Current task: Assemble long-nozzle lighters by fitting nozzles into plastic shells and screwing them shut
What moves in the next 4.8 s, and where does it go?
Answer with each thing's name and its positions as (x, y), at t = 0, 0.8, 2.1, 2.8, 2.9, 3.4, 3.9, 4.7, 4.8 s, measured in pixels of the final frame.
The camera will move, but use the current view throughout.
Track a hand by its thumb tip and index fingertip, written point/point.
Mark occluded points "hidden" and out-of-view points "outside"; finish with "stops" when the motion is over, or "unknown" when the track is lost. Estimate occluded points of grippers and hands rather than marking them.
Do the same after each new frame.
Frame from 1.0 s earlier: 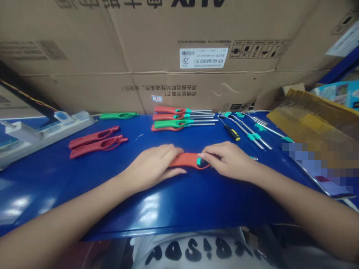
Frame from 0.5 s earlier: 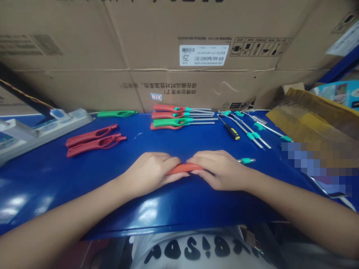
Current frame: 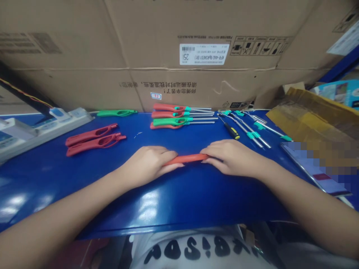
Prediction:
orange-red long-nozzle lighter: (196, 158) (188, 142) (195, 158) (198, 158) (198, 159) (192, 164) (195, 163) (210, 158) (209, 159)
black and yellow screwdriver: (231, 130) (231, 130) (231, 130) (229, 125) (231, 117) (152, 141) (148, 138) (212, 128) (211, 132)
left hand: (181, 167)/(173, 162) (169, 151)/(170, 147) (179, 164)/(184, 153) (172, 166)/(180, 156) (173, 166)/(180, 157) (182, 171)/(184, 160) (183, 171)/(185, 160) (186, 171)/(193, 157) (186, 171)/(193, 158)
right hand: (203, 162)/(201, 160) (220, 137)/(219, 135) (206, 156)/(207, 154) (230, 129)/(230, 122) (230, 122)/(230, 115) (159, 141)/(154, 139) (153, 137)/(149, 134) (225, 102)/(218, 118) (224, 104)/(215, 121)

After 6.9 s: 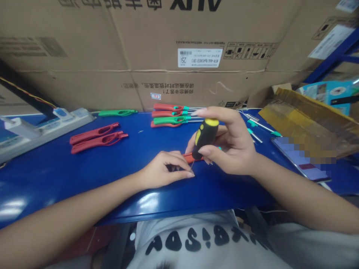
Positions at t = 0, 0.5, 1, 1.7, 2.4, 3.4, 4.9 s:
orange-red long-nozzle lighter: (192, 157) (204, 157) (206, 156) (199, 156) (197, 156) (200, 157) (202, 155)
black and yellow screwdriver: (202, 143) (198, 133) (207, 124) (202, 131) (196, 137) (181, 132) (184, 135)
left hand: (192, 177)/(193, 176) (193, 172)/(193, 172) (194, 171)/(195, 147) (184, 166)/(191, 152) (185, 165)/(188, 156) (185, 166)/(186, 160) (185, 167)/(187, 161)
right hand: (198, 153)/(196, 118) (190, 144)/(189, 108) (200, 130)/(206, 94) (195, 138)/(205, 111) (192, 148)/(196, 121) (179, 141)/(169, 119) (187, 131)/(177, 118)

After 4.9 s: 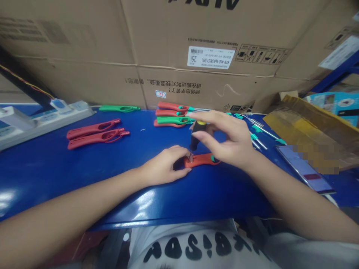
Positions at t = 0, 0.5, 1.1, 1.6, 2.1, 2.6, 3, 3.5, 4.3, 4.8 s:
black and yellow screwdriver: (196, 137) (209, 139) (198, 136) (201, 138) (198, 137) (201, 139) (202, 139) (197, 137) stops
right hand: (199, 134)/(189, 118) (201, 139)/(196, 124) (205, 133)/(191, 111) (196, 140)/(192, 125) (203, 135)/(188, 120) (198, 142)/(189, 125) (196, 144)/(189, 127) (201, 138)/(186, 123) (200, 139)/(187, 127) (200, 139)/(189, 130)

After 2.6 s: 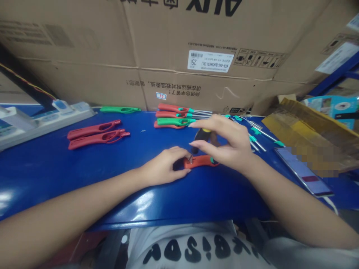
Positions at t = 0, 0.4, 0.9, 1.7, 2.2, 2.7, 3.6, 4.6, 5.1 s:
orange-red long-nozzle lighter: (208, 161) (207, 161) (208, 161) (208, 160) (207, 161) (193, 162) (185, 106) stops
black and yellow screwdriver: (200, 140) (201, 141) (195, 139) (197, 141) (197, 140) (229, 114) (237, 117) (236, 128) (235, 132)
left hand: (189, 170)/(191, 165) (188, 170)/(191, 164) (188, 170)/(192, 164) (190, 170)/(191, 164) (190, 171)/(193, 161) (169, 169)/(181, 155) (173, 114)/(175, 112) (124, 109)/(123, 103) (123, 114)/(123, 108)
right hand: (197, 143)/(189, 127) (195, 146)/(189, 129) (199, 139)/(185, 125) (199, 140)/(186, 129) (199, 141)/(188, 132) (231, 114)/(227, 100) (238, 121)/(234, 115) (218, 137)/(215, 137) (213, 143)/(210, 146)

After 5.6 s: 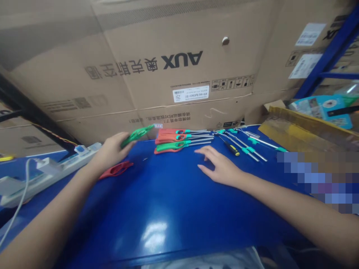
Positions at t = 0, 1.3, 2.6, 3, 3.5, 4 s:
green plastic shell half: (136, 134) (197, 175) (192, 181) (190, 180) (184, 177) (184, 176)
green plastic shell half: (136, 137) (194, 169) (183, 165) stops
metal nozzle with teal collar and wire: (245, 151) (245, 151) (251, 144) (253, 138) (216, 157) (208, 167)
left hand: (136, 142)/(136, 142) (183, 178)/(185, 160) (177, 182)/(189, 175) (174, 179)/(185, 173) (173, 172)/(178, 165) (181, 174)/(178, 169)
right hand: (200, 166)/(196, 153) (210, 166)/(215, 171) (245, 146)/(245, 145) (245, 135)/(247, 134) (207, 157)/(209, 155) (205, 169)/(205, 170)

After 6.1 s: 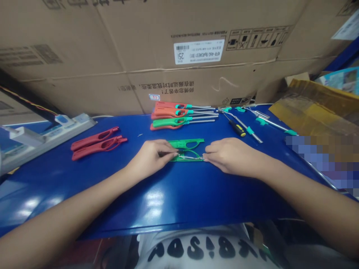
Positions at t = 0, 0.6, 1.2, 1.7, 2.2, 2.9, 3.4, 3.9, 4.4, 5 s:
green plastic shell half: (183, 157) (183, 157) (179, 158) (177, 156) (179, 156) (183, 160) (184, 161) (185, 161) (186, 166) (187, 166)
metal nozzle with teal collar and wire: (204, 158) (205, 157) (215, 153) (214, 142) (216, 142) (223, 147) (223, 148) (225, 152) (229, 156) (233, 158)
left hand: (178, 154)/(180, 155) (177, 154)/(181, 155) (178, 153)/(180, 153) (178, 154)/(181, 150) (180, 163)/(182, 151) (184, 167)/(187, 155) (184, 168)/(189, 158) (183, 167)/(188, 157) (186, 172)/(195, 159) (187, 172)/(192, 161)
right hand: (206, 158)/(213, 163) (203, 160)/(202, 155) (193, 168)/(186, 161) (192, 167)/(186, 159) (191, 166)/(186, 159) (193, 165)/(190, 163) (193, 165)/(194, 164) (202, 178)/(202, 175) (196, 166)/(195, 163) (197, 162)/(198, 163)

